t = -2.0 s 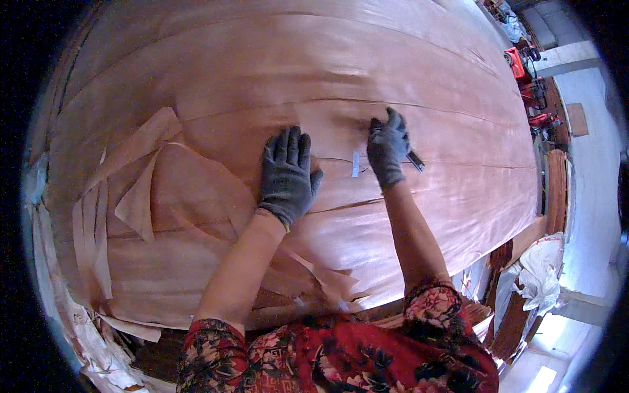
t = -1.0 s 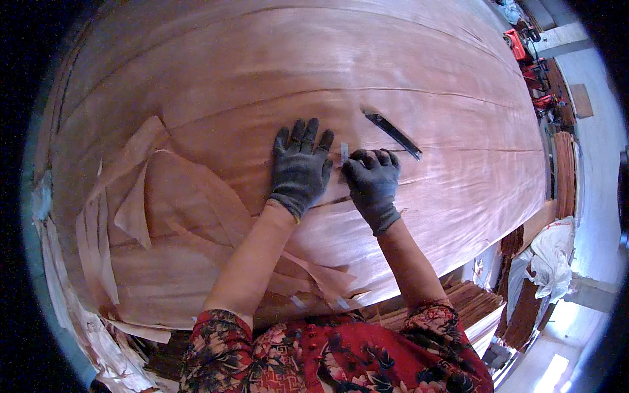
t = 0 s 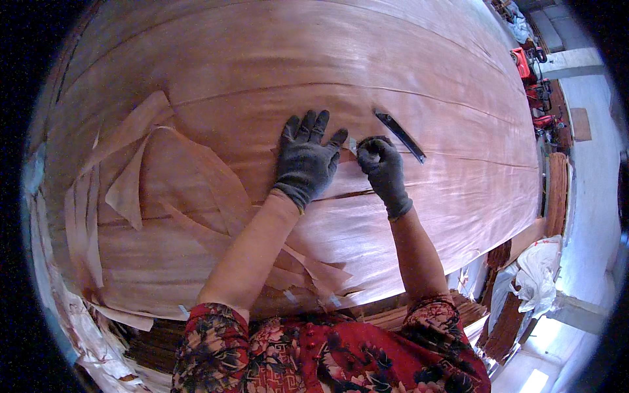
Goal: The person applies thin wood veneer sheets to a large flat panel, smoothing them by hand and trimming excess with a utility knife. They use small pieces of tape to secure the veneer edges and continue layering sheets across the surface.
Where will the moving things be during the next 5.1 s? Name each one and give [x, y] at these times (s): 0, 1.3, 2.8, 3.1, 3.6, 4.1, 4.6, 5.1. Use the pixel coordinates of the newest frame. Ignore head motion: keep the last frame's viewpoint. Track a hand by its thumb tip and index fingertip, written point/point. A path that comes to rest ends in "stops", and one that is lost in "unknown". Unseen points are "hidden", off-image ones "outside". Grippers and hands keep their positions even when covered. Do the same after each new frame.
black utility knife: [400, 136] [400, 136] [400, 136] [399, 143] [372, 122] [414, 253] [309, 278] [327, 219]
bunch of veneer offcut strips: [110, 165] [110, 165] [110, 165] [110, 165] [110, 165] [93, 235] [85, 229] [81, 289]
curved veneer offcuts: [221, 198] [221, 198] [221, 198] [221, 198] [221, 198] [221, 198] [243, 216] [265, 165]
short piece of white tape: [353, 145] [350, 146] hidden [347, 168] stops
left hand: [336, 151]/[342, 132] [341, 145]/[344, 135] [319, 152]/[316, 118] [262, 168]/[263, 144] [169, 305]/[139, 302] [111, 256]/[76, 254] [92, 264]/[74, 261] [87, 308]/[85, 303]
right hand: [359, 150]/[362, 149] [357, 159]/[354, 155] [323, 173]/[338, 146] [369, 142]/[381, 125] [372, 128]/[368, 123] [415, 239]/[421, 227] [299, 277]/[324, 248] [317, 216]/[328, 198]

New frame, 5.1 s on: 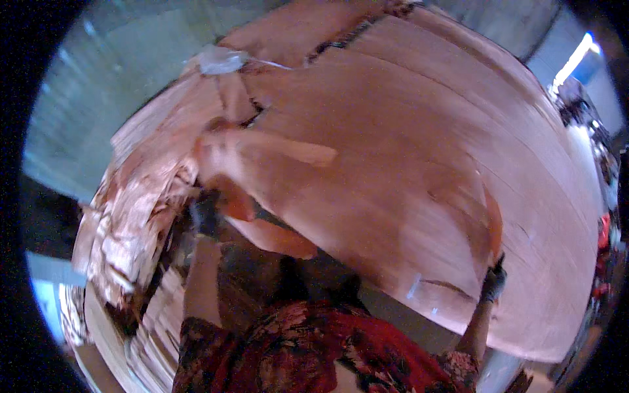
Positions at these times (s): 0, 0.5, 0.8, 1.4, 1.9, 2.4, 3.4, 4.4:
black utility knife: [499, 265] [341, 304] [339, 274] [336, 213] [338, 208] [320, 118] [310, 127] [310, 127]
bunch of veneer offcut strips: [236, 182] [171, 172] [147, 171] [136, 166] [152, 140] hidden hidden hidden
curved veneer offcuts: [484, 221] [364, 250] [363, 233] [372, 197] [389, 181] [338, 143] [339, 152] [339, 152]
long white tape strip: hidden hidden hidden [270, 120] [270, 120] [269, 122] [260, 86] [274, 50]
left hand: [213, 199]/[213, 194] [177, 159]/[176, 155] [131, 170]/[131, 167] [123, 168]/[124, 168] [158, 165]/[156, 166] [261, 124]/[273, 116] [256, 87]/[266, 85] [274, 39]/[282, 40]
right hand: [488, 265]/[498, 257] [346, 300]/[349, 298] [328, 270]/[330, 263] [330, 223]/[342, 224] [333, 209]/[344, 217] [322, 130]/[331, 123] [284, 98]/[299, 101] [264, 70]/[268, 72]

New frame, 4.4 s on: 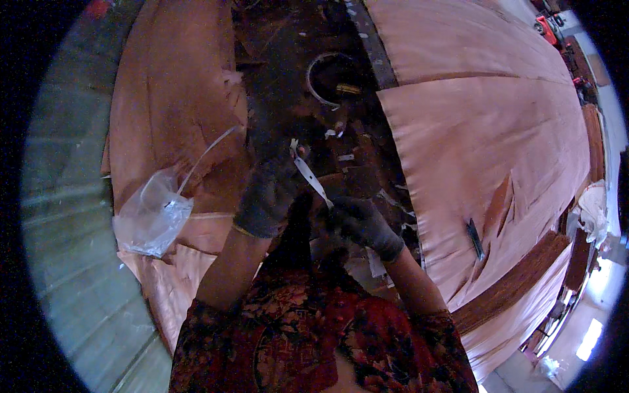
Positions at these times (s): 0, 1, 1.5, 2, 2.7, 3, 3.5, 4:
long white tape strip: [311, 177] [221, 148] [228, 172] [285, 208] [411, 277] [453, 294] [468, 275] [536, 252]
torn white tape piece: hidden [331, 132] [336, 146] [342, 166] [429, 364] [411, 367] [469, 340] [520, 293]
paintbrush with yellow band: [348, 89] [348, 89] [343, 91] [348, 96] [458, 367] [434, 372] [492, 332] [535, 276]
left hand: [283, 158]/[292, 140] [192, 140]/[183, 127] [212, 173]/[202, 157] [251, 168]/[248, 151] [407, 262]/[417, 229] [465, 285]/[469, 249] [478, 266]/[481, 244] [538, 254]/[536, 229]
right hand: [332, 218]/[326, 209] [334, 153]/[342, 142] [337, 116]/[344, 110] [347, 155]/[347, 130] [437, 369]/[441, 361] [417, 370]/[417, 367] [478, 338]/[477, 333] [529, 286]/[524, 283]

